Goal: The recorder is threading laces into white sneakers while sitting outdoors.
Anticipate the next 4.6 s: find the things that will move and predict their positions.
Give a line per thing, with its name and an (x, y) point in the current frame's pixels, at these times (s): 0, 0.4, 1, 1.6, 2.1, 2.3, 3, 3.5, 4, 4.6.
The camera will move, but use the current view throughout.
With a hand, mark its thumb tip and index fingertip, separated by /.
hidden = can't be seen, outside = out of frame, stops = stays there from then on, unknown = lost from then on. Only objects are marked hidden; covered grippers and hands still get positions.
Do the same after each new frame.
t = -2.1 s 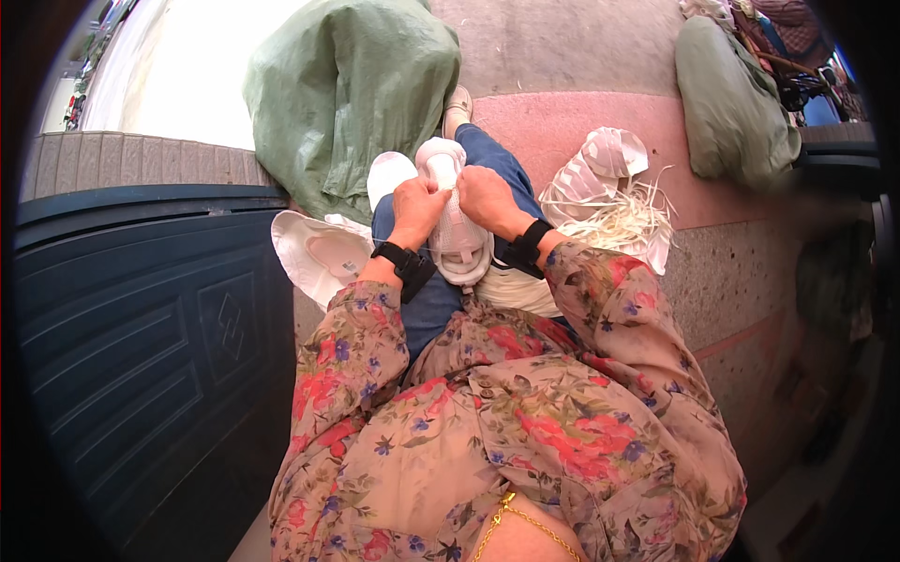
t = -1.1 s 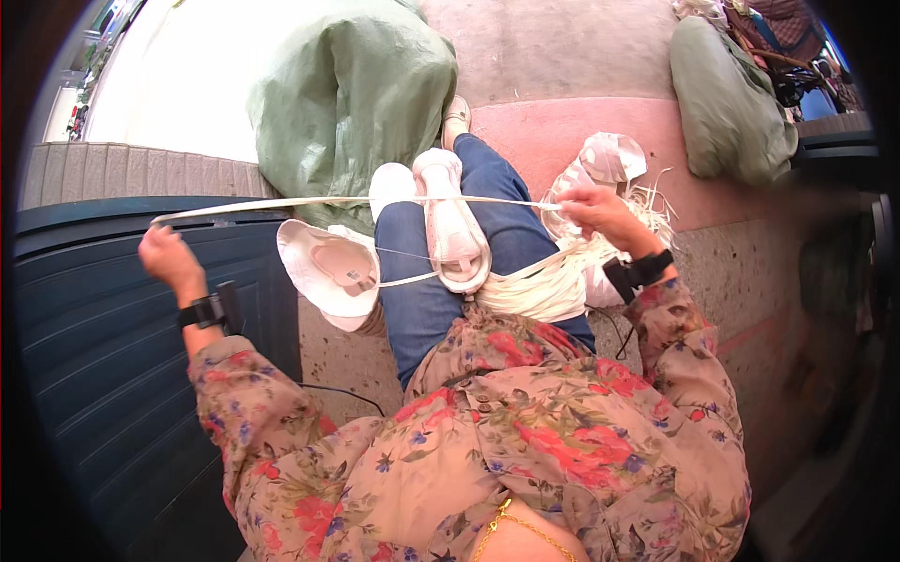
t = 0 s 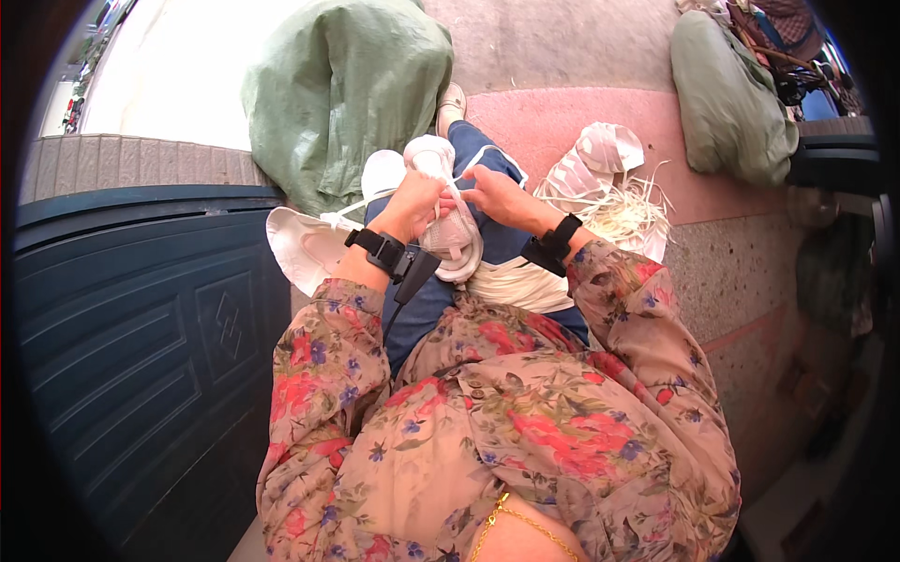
flat cream shoelace: (453, 184) (451, 181) (441, 185) (455, 174) (451, 174) (431, 188) (424, 176) (434, 179) (434, 188) (428, 182)
left hand: (442, 183)/(448, 188) (441, 185)/(446, 184) (428, 187)/(429, 182) (450, 194)/(441, 196) (443, 199)/(437, 199) (407, 213)/(409, 215) (415, 191)/(412, 197) (417, 193)/(419, 193) (433, 202)/(423, 198) (423, 204)/(427, 202)
right hand: (464, 186)/(464, 180) (457, 180)/(460, 183) (450, 185)/(459, 179) (463, 191)/(460, 191) (457, 195)/(455, 188) (437, 244)/(436, 236) (430, 180)/(443, 177) (439, 164)/(448, 175) (440, 192)/(438, 202) (436, 201)/(439, 199)

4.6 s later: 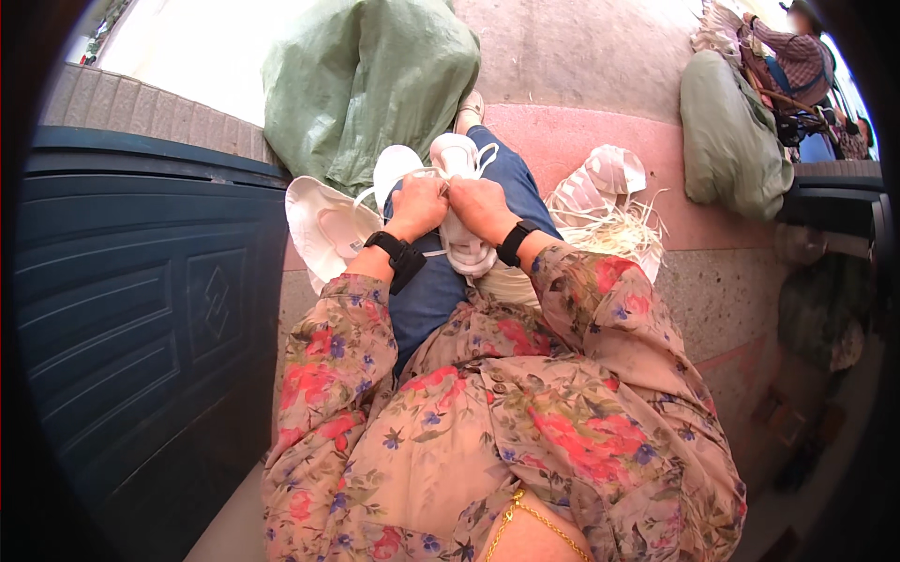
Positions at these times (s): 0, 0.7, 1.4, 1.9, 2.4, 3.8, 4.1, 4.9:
flat cream shoelace: (450, 177) (460, 182) (482, 179) (473, 182) (491, 143) (616, 114) (619, 101) (586, 140)
left hand: (442, 199)/(445, 197) (455, 217)/(460, 203) (475, 192)/(473, 192) (469, 196)/(470, 194) (441, 179)/(441, 177) (470, 173)/(485, 158) (480, 153)/(484, 142) (478, 168)/(479, 159)
right hand: (456, 197)/(459, 195) (480, 229)/(486, 227) (489, 190)/(477, 185) (484, 189)/(478, 198) (512, 89)/(503, 112) outside outside unknown

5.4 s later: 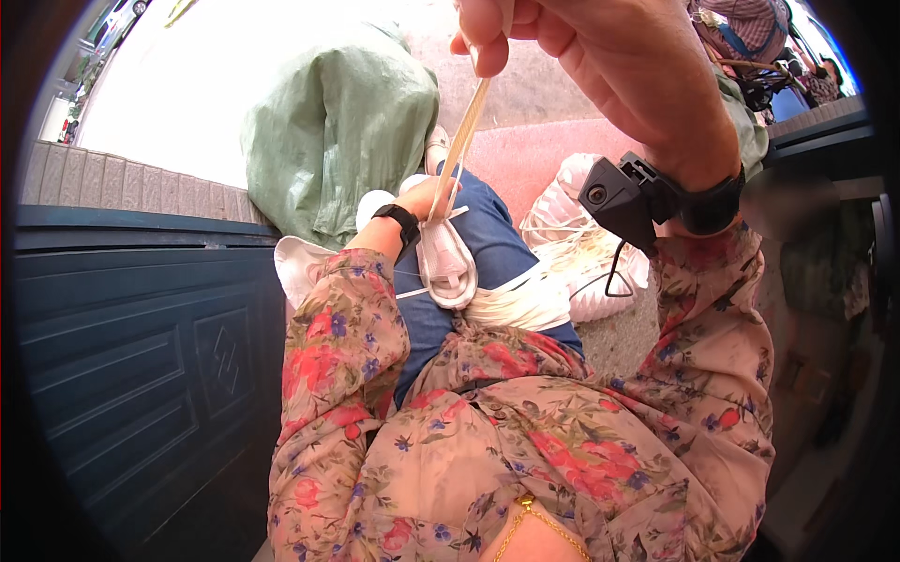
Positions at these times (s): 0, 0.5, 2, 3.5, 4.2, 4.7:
white sneaker: (442, 244) (442, 244) (429, 230) (442, 245) (441, 247) (434, 241)
flat cream shoelace: (453, 166) (452, 154) (526, 186) (450, 246) (449, 249) (458, 168)
left hand: (450, 202)/(453, 193) (456, 206)/(457, 186) (496, 244)/(498, 226) (439, 212)/(436, 208) (440, 211)/(444, 210) (380, 216)/(382, 211)

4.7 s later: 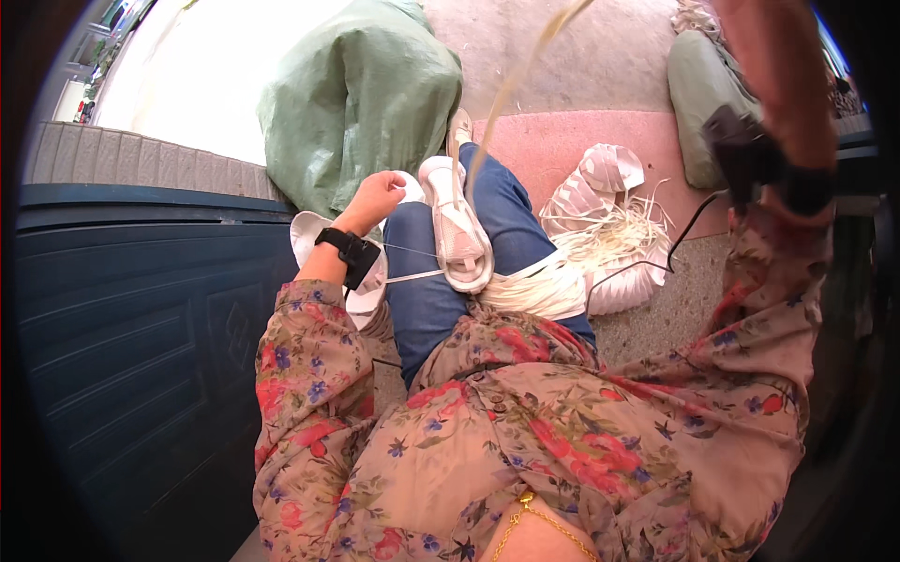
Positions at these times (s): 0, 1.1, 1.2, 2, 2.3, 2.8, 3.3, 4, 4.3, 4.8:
flat cream shoelace: (482, 146) (439, 200) (443, 201) (452, 208) (453, 207) (449, 205) (450, 206) (451, 208) (458, 207) (461, 184)
left hand: (401, 194)/(403, 188) (167, 265)/(176, 259) (171, 271)/(181, 265) (436, 221)/(438, 222) (427, 224)/(427, 229) (429, 215)/(426, 218) (430, 218)/(427, 216) (435, 227)/(437, 223) (450, 216)/(446, 210) (459, 183)/(449, 169)
right hand: (560, 52)/(547, 61) (766, 139)/(761, 141) (754, 154)/(749, 155) (486, 204)/(488, 203) (487, 205)/(485, 206) (477, 204)/(479, 201) (478, 207)/(484, 209) (481, 218)/(483, 218) (481, 214)/(481, 213) (476, 213)/(473, 211)

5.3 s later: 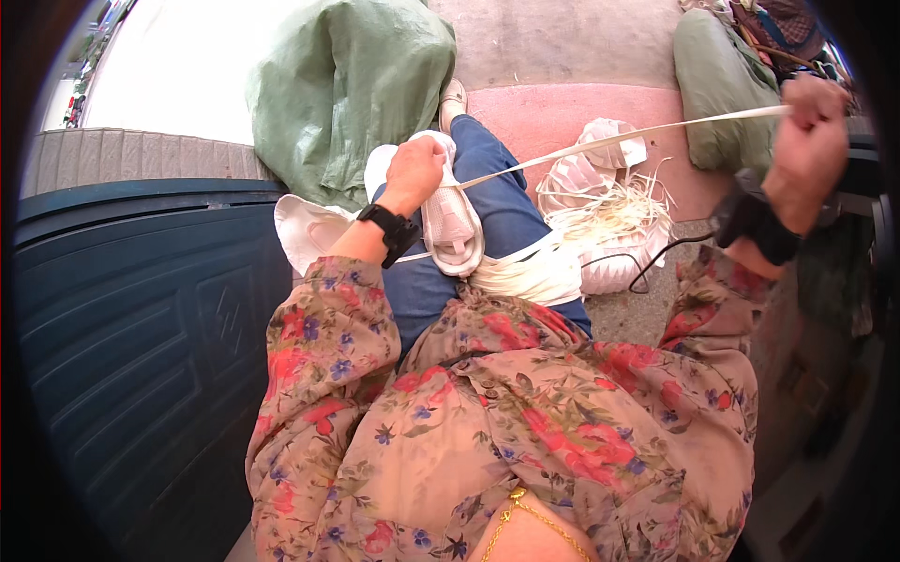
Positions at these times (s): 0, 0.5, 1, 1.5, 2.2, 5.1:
flat cream shoelace: (492, 176) (425, 188) (429, 186) (439, 186) (437, 188) (470, 169)
left hand: (442, 155)/(435, 156) (423, 206)/(417, 203) (417, 203)/(422, 198) (410, 165)/(412, 176) (416, 219)/(412, 218) (435, 183)/(427, 179)
right hand: (828, 80)/(830, 107) (433, 203)/(440, 201) (442, 203)/(441, 202) (460, 241)/(466, 242) (463, 230)/(465, 238) unknown

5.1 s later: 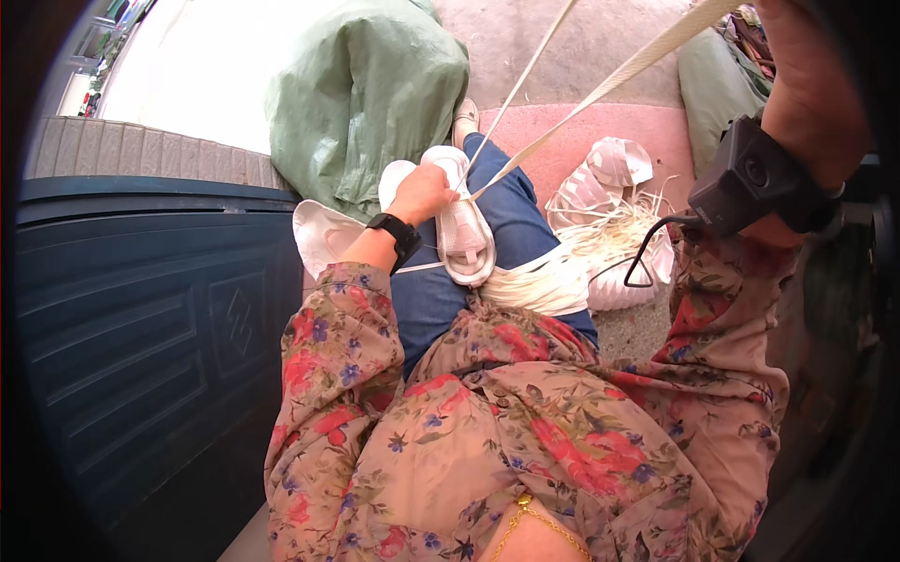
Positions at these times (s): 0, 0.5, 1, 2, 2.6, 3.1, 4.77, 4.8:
flat cream shoelace: (485, 183) (487, 182) (461, 148) (457, 205) stops
left hand: (452, 195)/(444, 191) (444, 193)/(448, 189) (391, 140)/(404, 144) (428, 224)/(432, 223) (439, 215)/(433, 218) (440, 229)/(432, 223) (453, 224)/(452, 222) (454, 222)/(453, 219)

